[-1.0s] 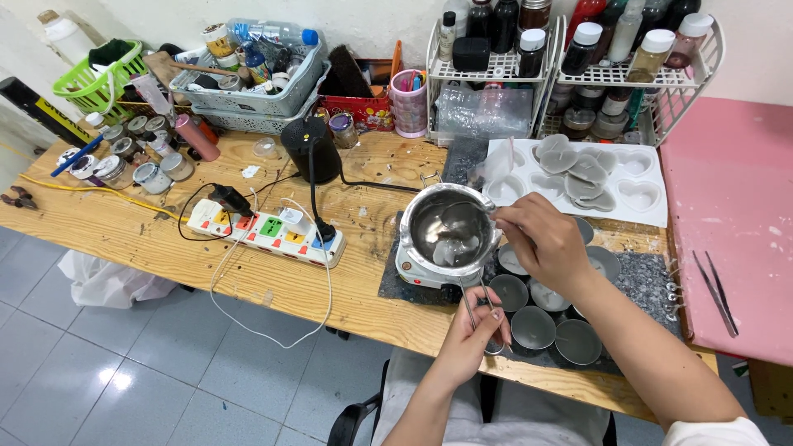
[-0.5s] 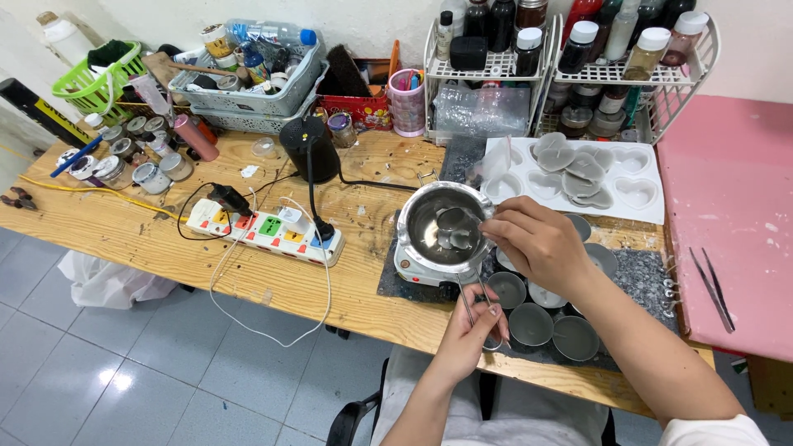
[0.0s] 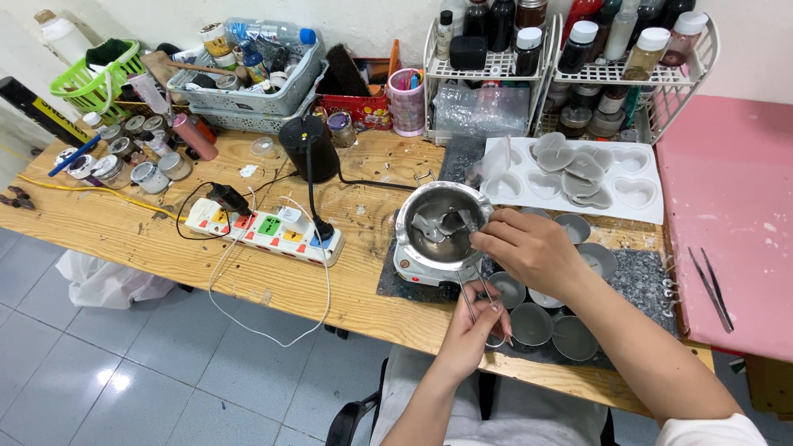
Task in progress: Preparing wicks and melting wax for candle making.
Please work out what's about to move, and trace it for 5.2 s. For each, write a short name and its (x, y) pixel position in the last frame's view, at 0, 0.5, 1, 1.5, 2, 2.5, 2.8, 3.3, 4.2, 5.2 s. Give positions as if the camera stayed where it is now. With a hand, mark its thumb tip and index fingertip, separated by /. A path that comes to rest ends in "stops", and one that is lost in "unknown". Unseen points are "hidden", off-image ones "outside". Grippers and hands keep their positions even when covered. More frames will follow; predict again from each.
metal spoon: (466, 227) (461, 236) (459, 234) (469, 232) (465, 230) (449, 222) (443, 232) (457, 228) (462, 224) (477, 220)
left hand: (496, 302)/(495, 294) (496, 302)/(494, 293) (495, 299)/(496, 291) (496, 301)/(496, 294) (494, 301)/(495, 292) (459, 277)/(492, 292) (456, 276)/(490, 294) (446, 276)/(479, 297) (394, 278)/(405, 262) (389, 293)/(400, 276)
right hand: (487, 251)/(477, 236) (483, 254)/(469, 242) (480, 255)/(468, 240) (489, 243)/(479, 231) (488, 235)/(482, 224) (454, 209)/(456, 199) (438, 210)/(441, 203) (482, 215)/(461, 203) (485, 222)/(477, 209) (511, 198)/(502, 204)

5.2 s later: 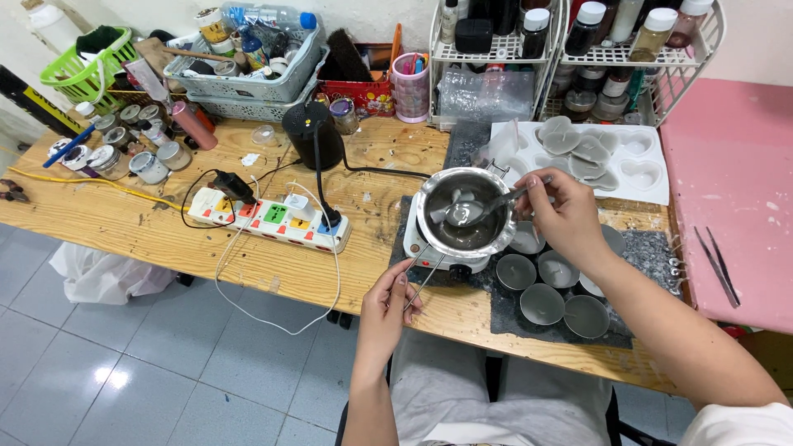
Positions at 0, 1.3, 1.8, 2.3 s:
metal spoon: (493, 204) (505, 210) (512, 208) (517, 203)
left hand: (404, 278)/(415, 262) (400, 261)/(412, 249) (398, 255)/(410, 243) (400, 254)/(412, 243)
right hand: (529, 181)/(519, 188) (530, 226)/(519, 209) (534, 227)/(527, 210) (540, 226)/(533, 210)

